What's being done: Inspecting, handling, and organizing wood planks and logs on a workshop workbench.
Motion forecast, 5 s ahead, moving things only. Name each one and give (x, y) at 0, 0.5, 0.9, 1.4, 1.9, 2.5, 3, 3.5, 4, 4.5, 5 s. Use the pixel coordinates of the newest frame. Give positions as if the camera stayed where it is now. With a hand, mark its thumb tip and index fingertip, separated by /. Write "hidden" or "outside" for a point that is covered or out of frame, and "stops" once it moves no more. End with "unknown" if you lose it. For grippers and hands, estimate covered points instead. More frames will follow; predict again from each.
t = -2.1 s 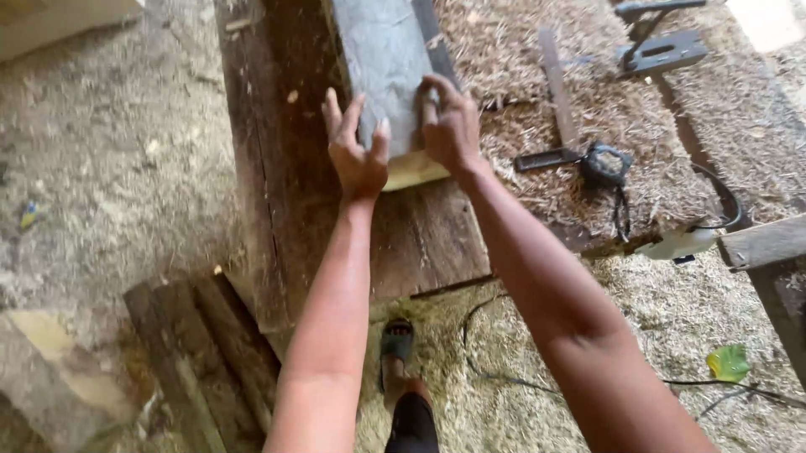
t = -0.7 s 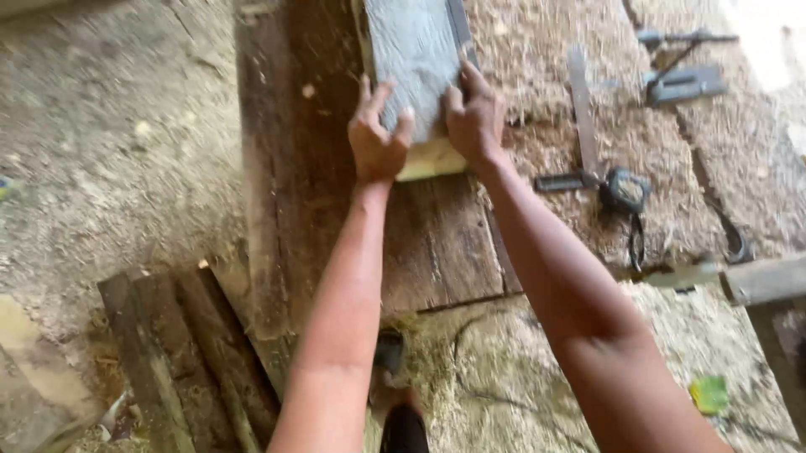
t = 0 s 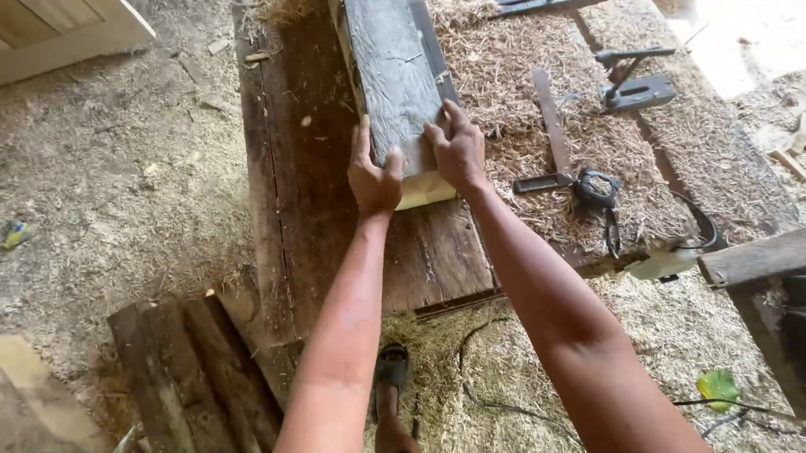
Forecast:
thick weathered timber beam: (390, 76) (398, 37) (389, 39) (394, 99) (402, 111) (404, 111) (403, 120) (399, 117) (399, 114) (398, 112) (396, 120)
left hand: (396, 150)/(361, 119) (399, 128)/(380, 107) (390, 117)/(369, 99) (383, 130)/(366, 112) (387, 123)/(371, 107) (392, 122)/(372, 104) (383, 121)/(367, 104) (381, 116)/(363, 101) (383, 116)/(365, 100) (380, 114)/(362, 97) (372, 112)/(357, 95)
right hand: (427, 126)/(445, 102) (440, 118)/(447, 82) (430, 106)/(435, 65) (430, 104)/(426, 94) (438, 101)/(432, 92) (439, 100)/(435, 84) (435, 96)/(426, 98) (433, 93)/(422, 89) (436, 96)/(427, 86) (430, 89)/(419, 86) (426, 91)/(419, 96)

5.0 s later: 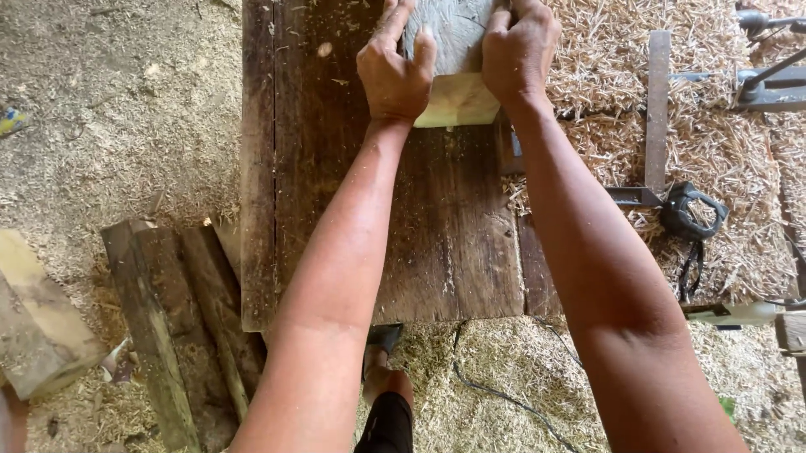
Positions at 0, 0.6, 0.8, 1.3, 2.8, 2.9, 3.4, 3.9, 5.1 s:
thick weathered timber beam: (453, 43) (454, 36) (454, 37) (455, 29) (449, 20) (449, 21) (452, 23) (449, 26) (453, 9)
left hand: (422, 26)/outside (423, 28)/outside (423, 25)/outside (425, 23)/outside (421, 9)/outside (421, 10)/outside (424, 7)/outside (421, 1)/outside outside
right hand: (508, 6)/(495, 11) (511, 3)/outside (511, 4)/outside (512, 2)/outside outside outside outside outside outside

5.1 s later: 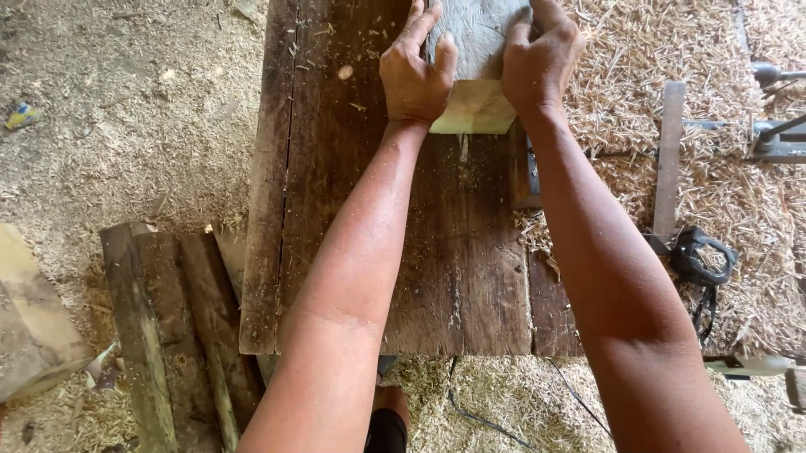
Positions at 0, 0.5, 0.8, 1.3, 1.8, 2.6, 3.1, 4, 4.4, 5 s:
thick weathered timber beam: (479, 45) (478, 40) (476, 33) (472, 21) outside outside outside outside outside (281, 164)
left hand: (444, 35)/(434, 3) (447, 32)/(435, 3) (441, 23)/outside (441, 8)/outside outside outside outside outside (202, 251)/(218, 212) outside
right hand: (530, 15)/(518, 7) (525, 13)/outside (525, 14)/outside (521, 5)/outside outside outside outside outside (266, 240)/(333, 210) (426, 428)/(449, 383)

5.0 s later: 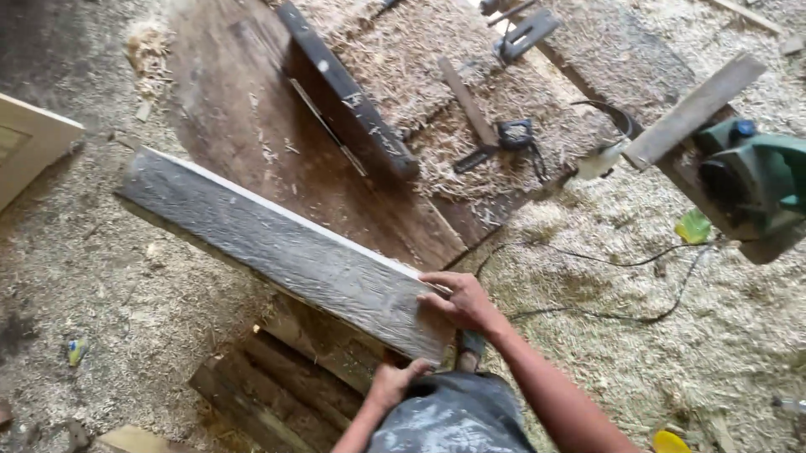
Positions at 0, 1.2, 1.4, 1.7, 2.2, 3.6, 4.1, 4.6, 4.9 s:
thick weathered timber beam: (290, 252) (297, 245) (273, 232) (277, 239) (287, 309) (282, 366) (344, 340) (362, 355) (373, 335)
left hand: (426, 363)/(422, 360) (107, 207)/(96, 210) (126, 157)/(99, 155) (153, 171)/(138, 184) (142, 377)/(132, 401) unknown
right hand: (425, 302)/(423, 281) (440, 284)/(487, 263) (421, 298)/(476, 295) (418, 295)/(465, 295) (440, 223)/(472, 215) (333, 393)/(339, 343) (458, 433)/(458, 364) (459, 411)/(456, 417) (477, 380)/(457, 409)

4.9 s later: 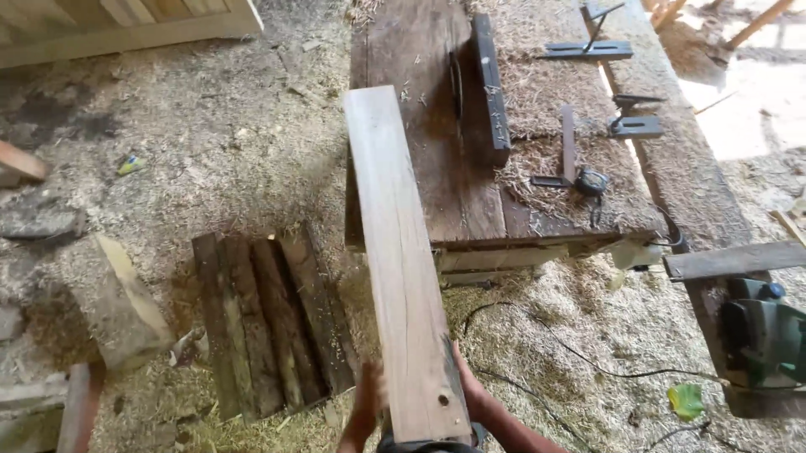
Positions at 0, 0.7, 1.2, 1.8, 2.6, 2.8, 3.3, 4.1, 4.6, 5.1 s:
thick weathered timber beam: (401, 258) (441, 268) (446, 298) (466, 282) (455, 265) (455, 257) (455, 256) (458, 231) (460, 210) (458, 207)
left hand: (360, 362)/(376, 372) (435, 396)/(404, 411) (410, 379)/(412, 370) (461, 395)/(432, 346) (440, 358)/(440, 355) (439, 356)/(437, 359) (433, 352)/(431, 342) (430, 317)/(432, 315) (430, 303)/(431, 303) (431, 292)/(433, 293)
right hand: (455, 345)/(420, 366) (489, 367)/(462, 358) (491, 396)/(474, 385) (511, 410)/(489, 417) (516, 374)/(496, 383) (515, 369)/(495, 380) (513, 361)/(493, 374) (519, 322)/(498, 336) (518, 300)/(498, 317) (515, 291)/(496, 307)

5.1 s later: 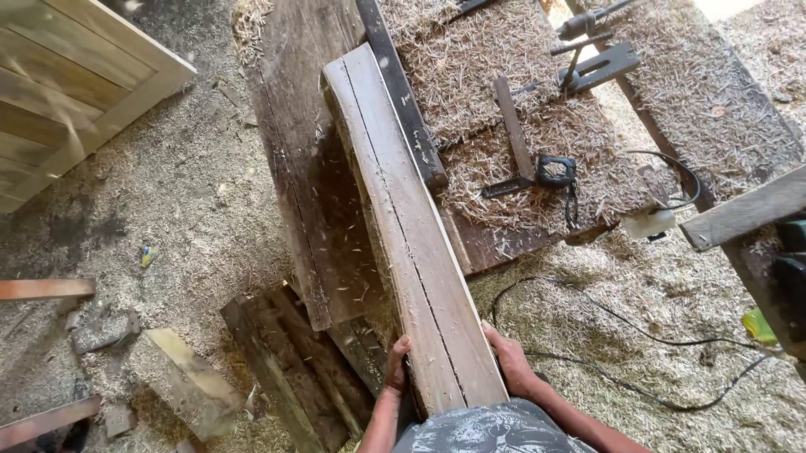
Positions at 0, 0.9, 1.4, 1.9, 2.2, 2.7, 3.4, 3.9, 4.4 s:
thick weathered timber beam: (403, 233) (388, 191) (380, 179) (381, 184) (363, 167) (355, 142) (351, 109) (337, 80) (349, 112)
left hand: (406, 336)/(413, 330) (405, 307)/(380, 290) (393, 282)/(382, 270) (394, 270)/(387, 253) (371, 256)/(357, 248) (376, 265)/(367, 245) (369, 214)/(357, 201) (358, 178)/(346, 166) (352, 157)/(336, 147)
right hand: (487, 326)/(473, 345) (448, 305)/(463, 270) (432, 278)/(446, 240) (430, 255)/(445, 221) (430, 249)/(432, 232) (441, 233)/(441, 224) (426, 187)/(429, 183) (408, 147)/(410, 149) (398, 132)/(401, 131)

